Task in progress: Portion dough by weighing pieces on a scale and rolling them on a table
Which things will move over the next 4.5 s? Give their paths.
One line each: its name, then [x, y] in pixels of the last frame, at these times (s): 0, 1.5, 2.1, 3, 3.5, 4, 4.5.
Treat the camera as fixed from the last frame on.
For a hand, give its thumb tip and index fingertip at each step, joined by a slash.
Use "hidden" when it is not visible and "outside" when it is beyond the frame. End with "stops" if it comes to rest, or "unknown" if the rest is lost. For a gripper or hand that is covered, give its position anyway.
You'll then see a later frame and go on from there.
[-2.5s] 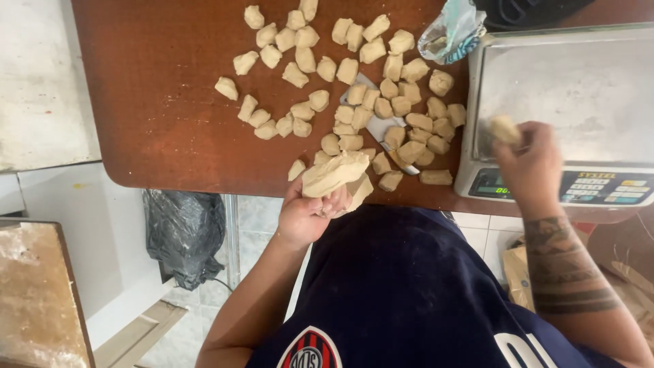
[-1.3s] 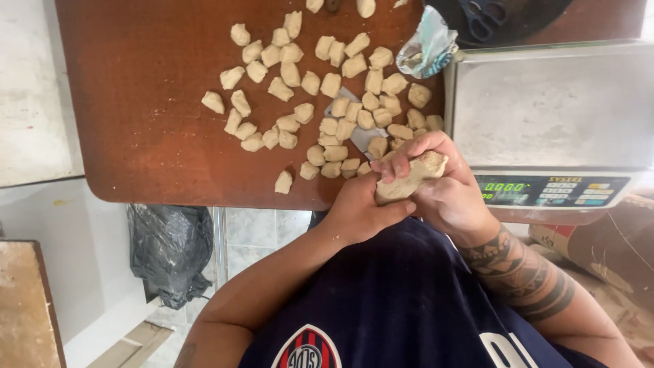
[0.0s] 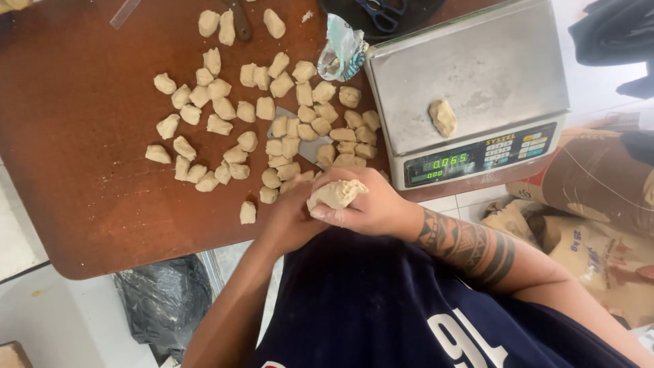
large dough lump: [335, 194] [299, 209] [284, 206] [321, 176] [353, 168] [338, 172] [333, 186]
dough piece: [442, 117] [450, 104] [339, 193] hidden hidden hidden hidden
left hand: [344, 227]/[335, 178] [315, 207]/[317, 211] [297, 202]/[305, 204] [354, 210]/[308, 136] [366, 198]/[357, 179] [360, 193]/[354, 179] [355, 192]/[343, 164]
right hand: [316, 212]/[316, 187] [438, 105]/[461, 97] [342, 205]/[341, 185] [324, 195]/[319, 169] [355, 168]/[344, 141] [329, 170]/[323, 156] [332, 187]/[330, 167]

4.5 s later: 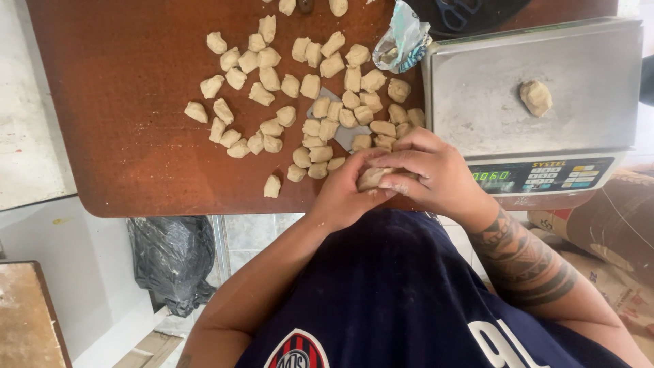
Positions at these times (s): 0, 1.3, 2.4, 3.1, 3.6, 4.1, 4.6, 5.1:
large dough lump: [374, 179] [331, 196] [343, 169] [404, 170] [345, 172] [371, 187] [391, 182] [384, 174]
dough piece: [535, 98] [555, 77] [271, 168] stops
left hand: [394, 190]/[386, 159] [340, 205]/[344, 192] [355, 211]/[333, 152] [412, 194]/[402, 173] [353, 182]/[350, 190] [381, 195]/[376, 163] [394, 209]/[392, 186] [402, 200]/[394, 178]
right hand: [376, 180]/[376, 159] [563, 89]/[557, 95] [344, 203]/[352, 187] [405, 169]/[402, 153] [390, 237]/[408, 239] [366, 214]/[375, 178] [389, 186]/[383, 158] [379, 172]/[383, 143]

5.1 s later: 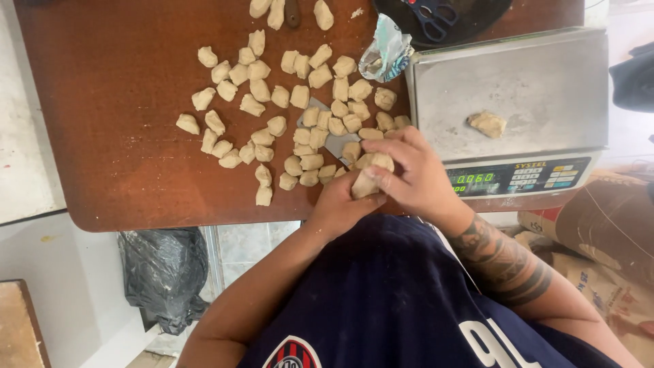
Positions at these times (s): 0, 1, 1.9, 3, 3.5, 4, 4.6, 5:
large dough lump: [372, 175] [330, 187] [311, 203] [374, 178] [344, 189] [362, 194] [381, 181] [380, 184]
dough piece: [487, 124] [483, 120] [355, 165] [235, 121] stops
dough piece: hidden hidden hidden [374, 176] [515, 78] stops
left hand: [391, 201]/[382, 179] [337, 191]/[340, 184] [323, 207]/[321, 196] [388, 195]/[380, 187] [359, 181]/[357, 170] [366, 213]/[374, 186] [393, 207]/[388, 194] [397, 205]/[396, 186]
right hand: [367, 172]/[370, 145] [489, 122]/[498, 125] [351, 173]/[347, 155] [364, 191]/[370, 183] [425, 144]/[442, 115] [357, 201]/[357, 173] [384, 185]/[379, 164] [376, 175]/[381, 169]

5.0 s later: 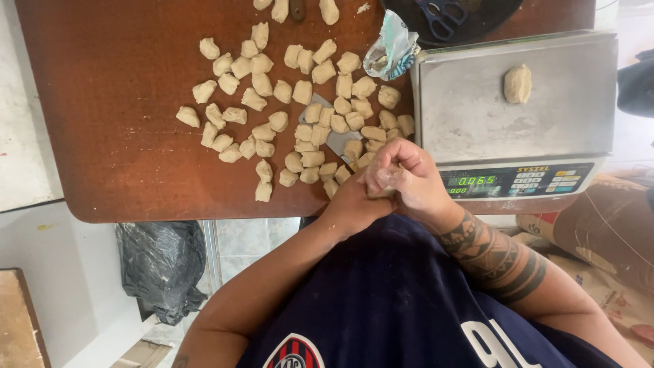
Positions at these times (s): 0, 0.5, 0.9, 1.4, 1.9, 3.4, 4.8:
large dough lump: [380, 184] [383, 181] [353, 187] [327, 193] hidden [323, 206] [471, 125]
dough piece: [518, 84] [518, 84] [518, 84] [518, 84] [377, 151] [215, 164] [215, 164]
dough piece: hidden hidden [402, 192] [471, 113] [471, 113] [471, 112] [213, 182]
left hand: [396, 205]/[395, 186] [399, 206]/[398, 169] [387, 199]/[387, 191] [341, 197]/[338, 184] [303, 204]/[304, 215] [331, 201]/[328, 196] [332, 185]/[335, 169]
right hand: [376, 175]/[381, 168] [376, 188]/[369, 150] [391, 176]/[393, 184] [494, 102]/[500, 94] [389, 154]/[399, 128] [463, 134]/[489, 110] [455, 144]/[478, 110]

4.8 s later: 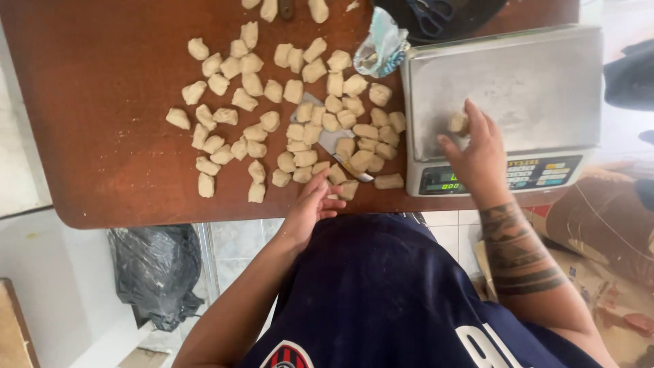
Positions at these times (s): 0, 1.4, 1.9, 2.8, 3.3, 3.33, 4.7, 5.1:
large dough lump: [459, 123] [458, 134] [275, 202] [230, 178] stops
small dough ball: hidden hidden hidden outside outside outside [188, 366] hidden
left hand: [323, 185]/[326, 170] [342, 211]/[347, 206] [276, 195]/[275, 188] [240, 18]/[240, 7] outside outside outside/[164, 367] outside
right hand: [444, 142]/[465, 107] [453, 146]/[465, 132] [318, 200]/[308, 168] [371, 213]/[380, 198] unknown

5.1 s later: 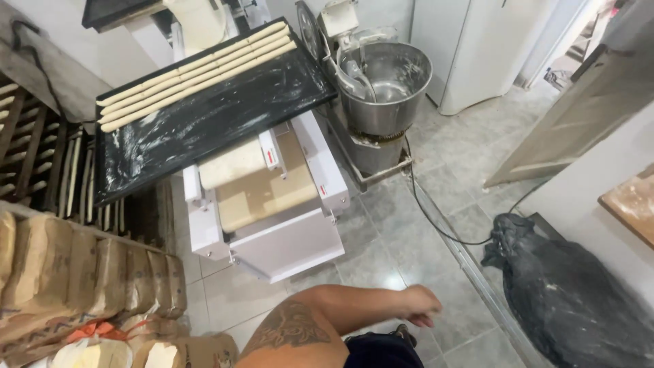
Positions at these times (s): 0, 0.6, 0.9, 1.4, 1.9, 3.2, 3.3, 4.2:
left hand: [442, 308]/[439, 310] [423, 186]/[419, 189] [575, 323]/[585, 315] outside outside outside outside outside

